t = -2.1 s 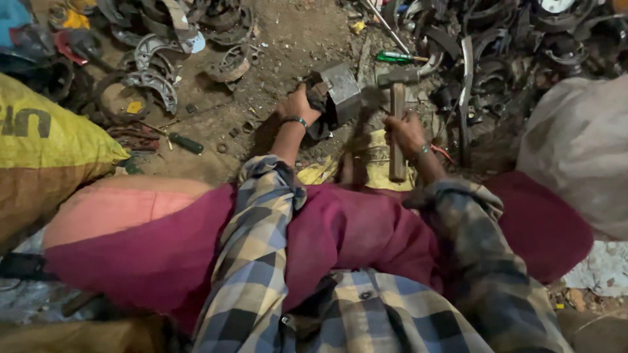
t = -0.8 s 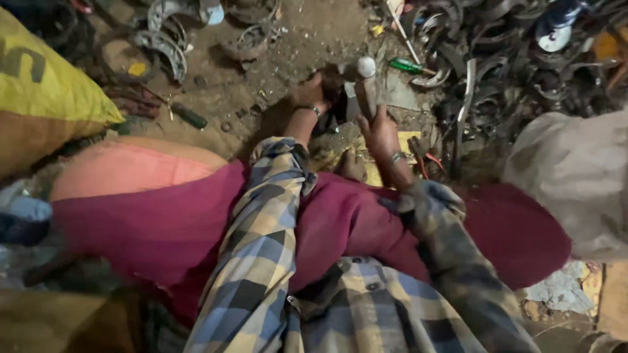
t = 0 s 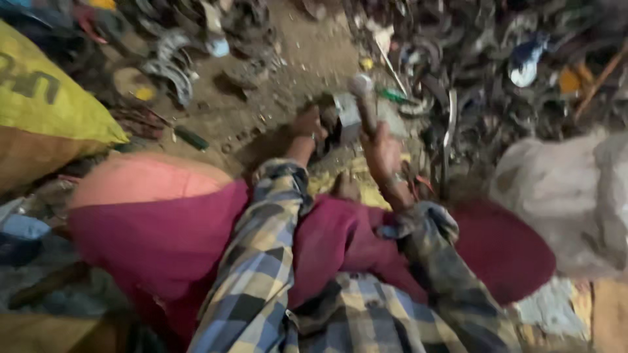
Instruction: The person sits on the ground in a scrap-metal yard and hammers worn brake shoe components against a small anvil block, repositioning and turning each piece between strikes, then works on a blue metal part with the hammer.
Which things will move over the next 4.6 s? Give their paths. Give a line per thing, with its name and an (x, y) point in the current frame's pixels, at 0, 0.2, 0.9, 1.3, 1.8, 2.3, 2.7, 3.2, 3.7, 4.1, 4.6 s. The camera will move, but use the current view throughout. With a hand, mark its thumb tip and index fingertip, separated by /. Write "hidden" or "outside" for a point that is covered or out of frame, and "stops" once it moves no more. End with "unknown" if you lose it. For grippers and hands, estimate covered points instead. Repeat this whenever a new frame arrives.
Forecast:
wooden-handled hammer: (366, 110) (509, 48) (499, 66) (422, 103) (463, 88) (525, 100) (415, 104) (405, 114) (533, 83) (382, 106) (507, 87)
left hand: (327, 121)/(317, 95) (325, 128)/(318, 106) (322, 128)/(314, 108) (318, 129)/(312, 114) (326, 125)/(318, 101) (319, 127)/(314, 113) (321, 132)/(311, 109) (316, 128)/(310, 113) (314, 126)/(309, 112) (323, 125)/(316, 113) (316, 127)/(311, 114)
right hand: (359, 129)/(374, 125) (465, 77)/(468, 70) (469, 89)/(459, 92) (389, 118)/(407, 110) (436, 108)/(440, 103) (517, 109)/(524, 94) (395, 121)/(405, 119) (387, 120)/(395, 118) (535, 77)/(543, 54) (372, 129)/(382, 127) (500, 79)/(491, 73)

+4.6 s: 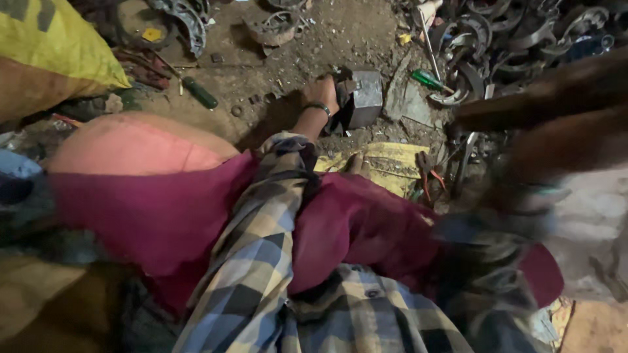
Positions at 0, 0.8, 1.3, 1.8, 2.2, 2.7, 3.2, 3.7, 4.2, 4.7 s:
wooden-handled hammer: (569, 93) (544, 62) (577, 79) (415, 86) (551, 75) (566, 61) (398, 103) (472, 95) (439, 85) (410, 103)
right hand: (564, 83)/(553, 73) (477, 66)/(473, 63) (603, 73)/(581, 62) (405, 108)/(413, 110) (507, 64)/(490, 73) (523, 93)/(513, 86) (387, 115)/(394, 126) (438, 114)/(444, 100) (425, 109)/(422, 112) (399, 110)/(404, 116)

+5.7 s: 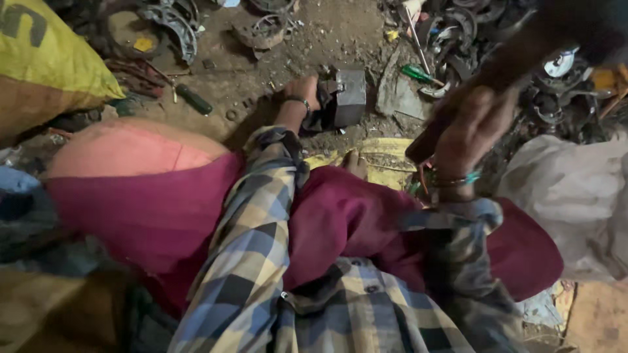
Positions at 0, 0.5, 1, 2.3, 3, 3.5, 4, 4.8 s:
wooden-handled hammer: (510, 64) (414, 85) (368, 103) (494, 90) (404, 119) (401, 124) stops
worn curved brake shoe: (332, 86) (330, 85) (327, 86) (330, 85) (322, 82) (315, 82) (317, 78) (339, 68)
left hand: (321, 104)/(317, 83) (321, 103)/(318, 83) (321, 101)/(319, 79) (330, 109)/(324, 73) (318, 101)/(300, 83) (322, 105)/(306, 80) (321, 109)/(306, 80) (310, 98)/(318, 63)
right hand: (485, 102)/(483, 89) (405, 110)/(407, 119) (371, 117)/(379, 105) (464, 120)/(463, 99) (402, 112)/(409, 125) (329, 98)/(326, 78) outside (362, 110)/(383, 75)

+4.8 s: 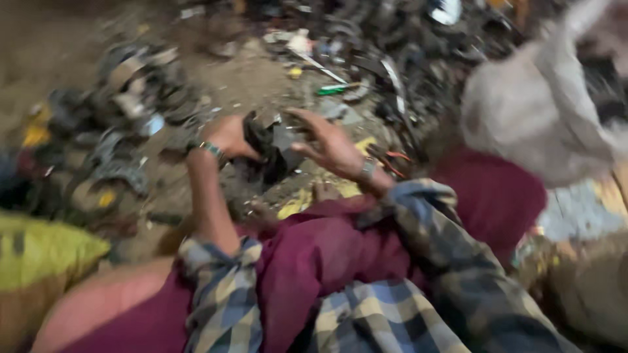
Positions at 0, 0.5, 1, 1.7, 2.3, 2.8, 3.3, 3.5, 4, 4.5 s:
dark cloth rag: (270, 152) (294, 156) (301, 157) (347, 162) (327, 173) (314, 200) (328, 203) (327, 207) stops
worn curved brake shoe: (270, 123) (365, 82) hidden hidden hidden hidden hidden hidden hidden hidden
left hand: (260, 159)/(252, 129) (285, 164)/(291, 137) (296, 164)/(298, 135) (210, 243)/(192, 203) (33, 269)/(24, 279) unknown
right hand: (298, 149)/(296, 113) (385, 81)/(394, 67) (431, 74)/(451, 50) (344, 176)/(324, 144) (333, 187)/(311, 158) (319, 207)/(304, 198) (337, 216)/(318, 190) (337, 219)/(317, 191) (345, 225)/(326, 194) (342, 223)/(323, 194)

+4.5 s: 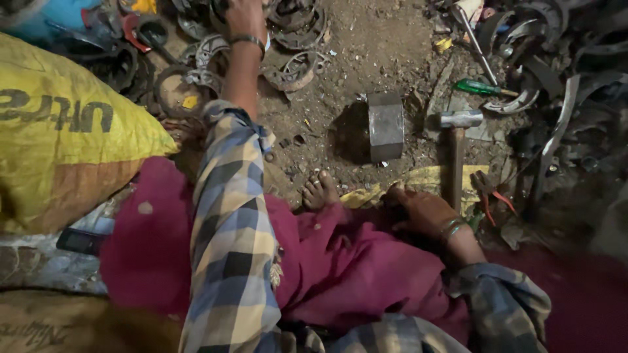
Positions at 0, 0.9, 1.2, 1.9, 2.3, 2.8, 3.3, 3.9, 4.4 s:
dark cloth rag: (394, 208) (394, 198) (391, 195) (440, 143) (469, 146) (419, 153) (472, 146) (410, 146) (434, 141)
curved brake shoe with tan lining: hidden hidden outside outside (419, 92) (414, 119) (466, 122) (435, 94) (469, 98)
left hand: (251, 11)/outside outside (271, 8)/outside (346, 15)/outside (399, 137)/(386, 100) (381, 155)/(393, 126) (430, 213)/(452, 150) (419, 154)/(406, 100) (408, 132)/(431, 95)
right hand: (396, 229)/(393, 189) (393, 220)/(391, 184) (389, 213)/(396, 181) (454, 161)/(461, 121) (471, 178)/(490, 120) (410, 182)/(456, 118) (444, 151)/(510, 126) (417, 158)/(461, 122) (431, 158)/(459, 126)

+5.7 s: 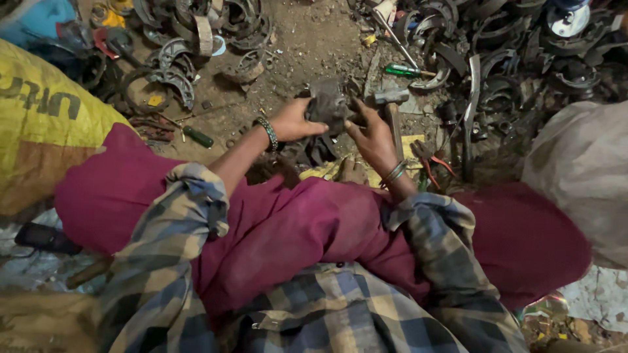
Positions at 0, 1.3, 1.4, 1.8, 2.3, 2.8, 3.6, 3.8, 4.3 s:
wooden-handled hammer: (394, 120) (394, 120) (381, 107) (378, 108) (345, 88) (288, 70) (390, 32) (225, 98) (340, 46)
dark cloth rag: (324, 123) (306, 118) (305, 114) (307, 112) (310, 112) (317, 111) (326, 111) stops
curved brake shoe with tan lining: (332, 98) (316, 108) (311, 104) (312, 102) (315, 102) (322, 101) (328, 99) (329, 101) (325, 104)
left hand: (326, 129)/(322, 108) (310, 126)/(308, 101) (308, 123)/(306, 96) (308, 121)/(307, 93) (311, 120)/(310, 92) (315, 119)/(314, 90) (320, 116)/(320, 88) (320, 115)/(320, 88) (319, 121)/(316, 98)
right hand: (344, 128)/(350, 105) (370, 146)/(374, 125) (381, 139)/(389, 121) (384, 142)/(409, 137) (384, 117)/(381, 123) (374, 119)/(392, 101) (408, 86)/(442, 59) (356, 116)/(374, 100) (399, 76)/(409, 65)

